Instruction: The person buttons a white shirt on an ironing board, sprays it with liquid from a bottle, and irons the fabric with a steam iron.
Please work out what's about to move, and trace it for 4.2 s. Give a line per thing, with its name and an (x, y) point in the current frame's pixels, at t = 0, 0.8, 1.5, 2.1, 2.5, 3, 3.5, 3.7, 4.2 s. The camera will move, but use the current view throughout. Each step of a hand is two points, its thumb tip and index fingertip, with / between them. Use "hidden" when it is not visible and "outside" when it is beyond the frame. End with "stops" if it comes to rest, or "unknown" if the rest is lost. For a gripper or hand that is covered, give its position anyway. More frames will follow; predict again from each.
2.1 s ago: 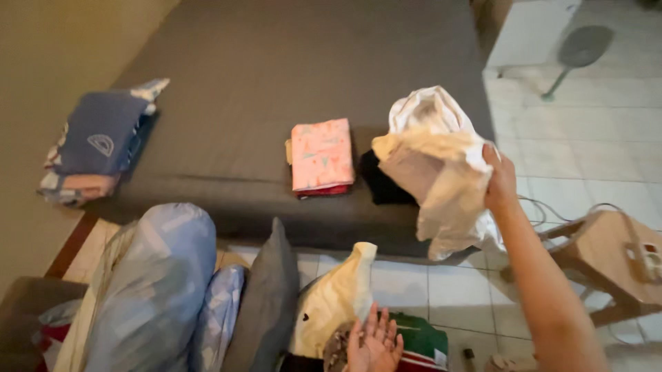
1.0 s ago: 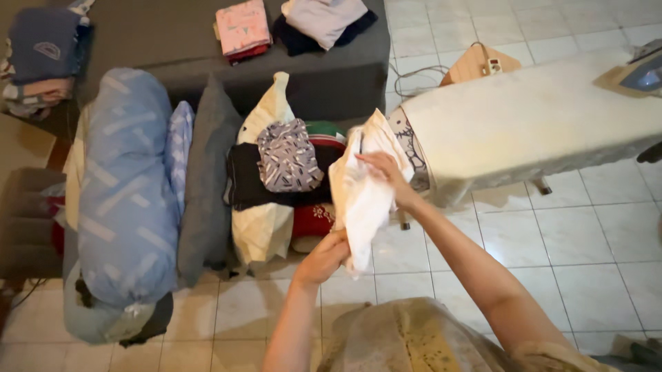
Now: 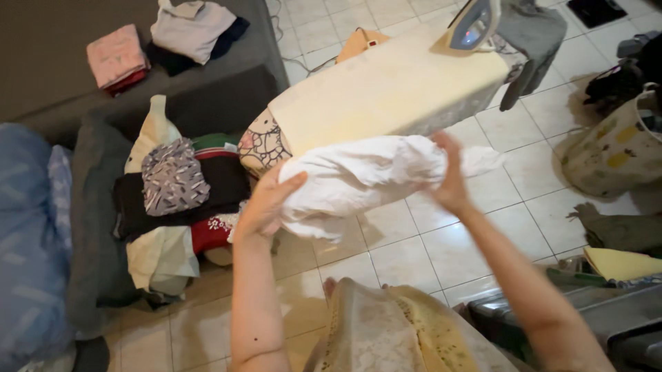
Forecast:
white button-up shirt: (367, 178) (347, 215) (383, 170) (350, 193) (327, 148) (317, 154) (309, 168) (311, 166) (325, 157)
left hand: (303, 173)/(308, 159) (327, 184)/(328, 171) (336, 142)/(343, 143) (308, 186)/(289, 188) (250, 128)/(229, 106) (271, 187)/(247, 177) (269, 223)/(245, 228) (265, 221)/(244, 227) (245, 216)/(239, 222)
right hand: (414, 180)/(438, 138) (399, 177)/(397, 170) (342, 206)/(356, 182) (426, 157)/(425, 155) (423, 49)/(421, 61) (370, 130)/(377, 114) (385, 155)/(390, 155) (393, 154)/(394, 155) (417, 103)/(408, 99)

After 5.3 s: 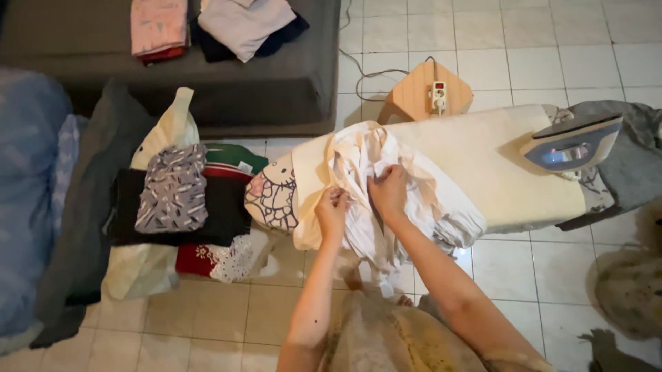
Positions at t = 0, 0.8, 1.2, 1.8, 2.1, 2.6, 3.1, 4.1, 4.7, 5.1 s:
white button-up shirt: (381, 196) (375, 185) (373, 186) (371, 187) (371, 186) (372, 187) (369, 188) (370, 167) (357, 171) (354, 171)
left hand: (346, 193)/(341, 188) (348, 175)/(347, 176) (354, 170)/(355, 174) (351, 170)/(354, 172) (349, 171)/(353, 173) (348, 174)/(352, 177) (340, 168)/(342, 164) (218, 132)/(205, 132) (347, 169)/(345, 166) (348, 166)/(346, 164)
right hand: (372, 175)/(388, 170) (354, 174)/(357, 173) (361, 174)/(362, 169) (358, 174)/(361, 168) (356, 177)/(359, 169) (355, 177)/(357, 171) (366, 171)/(366, 169) (508, 115)/(514, 112) (359, 166)/(362, 164) (357, 168)/(361, 167)

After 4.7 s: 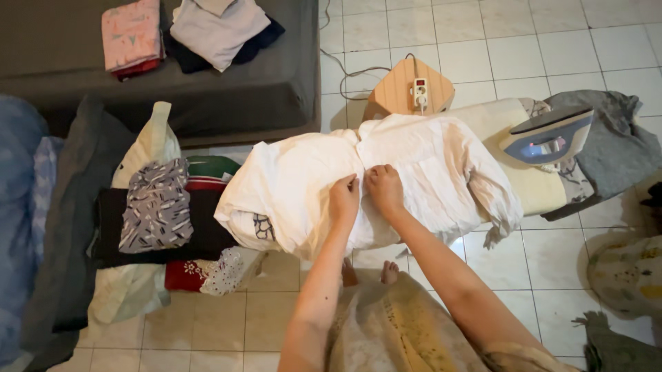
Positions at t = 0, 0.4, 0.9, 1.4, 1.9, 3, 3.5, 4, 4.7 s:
left hand: (357, 180)/(355, 176) (357, 176)/(355, 174) (360, 172)/(360, 173) (353, 174)/(352, 176) (361, 168)/(365, 175) (359, 167)/(363, 172) (360, 169)/(359, 170) (360, 205)/(358, 202) (370, 212)/(370, 216)
right hand: (369, 176)/(372, 174) (367, 178)/(370, 176) (364, 183)/(368, 171) (364, 174)/(367, 173) (367, 175)/(369, 174) (362, 172)/(360, 176) (364, 170)/(361, 172) (385, 204)/(379, 191) (383, 211)/(386, 207)

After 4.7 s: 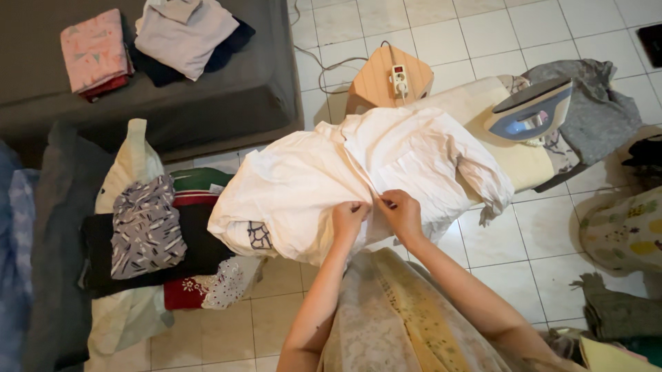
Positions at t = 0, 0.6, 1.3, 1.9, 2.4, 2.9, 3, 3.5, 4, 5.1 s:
white button-up shirt: (360, 181) (362, 183) (362, 182) (361, 175) (360, 185) (355, 185) (356, 186) (363, 182) (369, 178) (363, 160)
left hand: (366, 204)/(366, 207) (370, 201)/(375, 206) (369, 199)/(376, 202) (366, 195)/(371, 200) (366, 201)/(369, 203) (360, 201)/(360, 202) (361, 199)/(359, 201) (325, 200)/(309, 194) (282, 194)/(281, 191) (380, 223)/(368, 209)
right hand: (380, 201)/(382, 197) (376, 207)/(379, 205) (374, 208)/(376, 205) (373, 203)/(373, 199) (376, 207)/(377, 201) (369, 201)/(369, 200) (368, 200)/(366, 201) (402, 200)/(408, 189) (445, 169)/(446, 154) (385, 218)/(396, 203)

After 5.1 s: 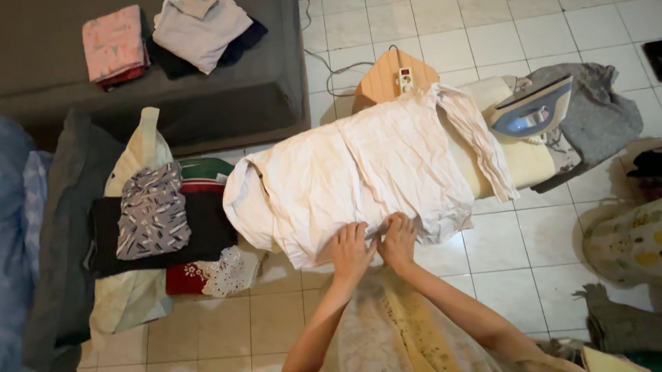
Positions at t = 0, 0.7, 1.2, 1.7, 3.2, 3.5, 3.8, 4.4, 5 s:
white button-up shirt: (357, 176) (360, 171) (372, 168) (365, 178) (365, 187) (367, 188) stops
left hand: (374, 238)/(362, 224) (376, 222)/(373, 216) (398, 255)/(401, 249) (359, 178)/(360, 172) (366, 185)/(364, 183) stops
right hand: (379, 233)/(390, 218) (433, 190)/(439, 191) (401, 229)/(406, 228) (369, 179)/(373, 175) (372, 189)/(376, 186) (379, 186)/(379, 186) (384, 185)/(380, 183) (375, 195)/(378, 182) (376, 185)/(380, 182)

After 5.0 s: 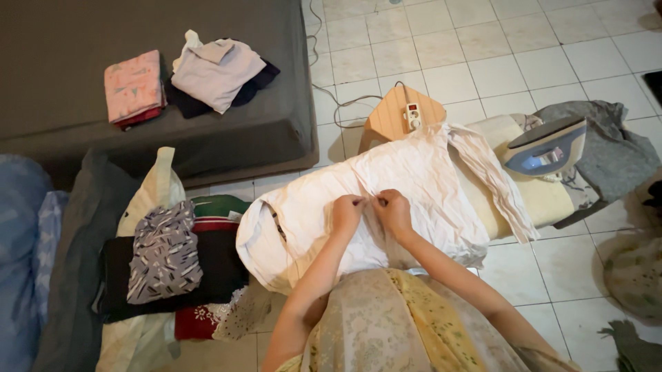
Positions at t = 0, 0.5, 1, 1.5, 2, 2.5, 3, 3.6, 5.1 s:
white button-up shirt: (370, 205) (370, 196) (367, 196) (366, 193) (366, 192) (367, 194) (356, 181) (355, 177) (353, 176)
left hand: (367, 198)/(365, 198) (367, 189)/(366, 195) (367, 185)/(369, 192) (367, 183)/(367, 185) (366, 182)/(363, 183) (365, 182)/(354, 177) (362, 217)/(365, 204) (369, 201)/(366, 204) (371, 195)/(372, 203)
right hand: (374, 199)/(378, 196) (371, 195)/(375, 193) (374, 189)/(373, 190) (371, 189)/(373, 187) (370, 186)/(370, 187) (369, 188)/(368, 189) (381, 203)/(380, 203) (378, 197)/(383, 198) (376, 200)/(378, 199)

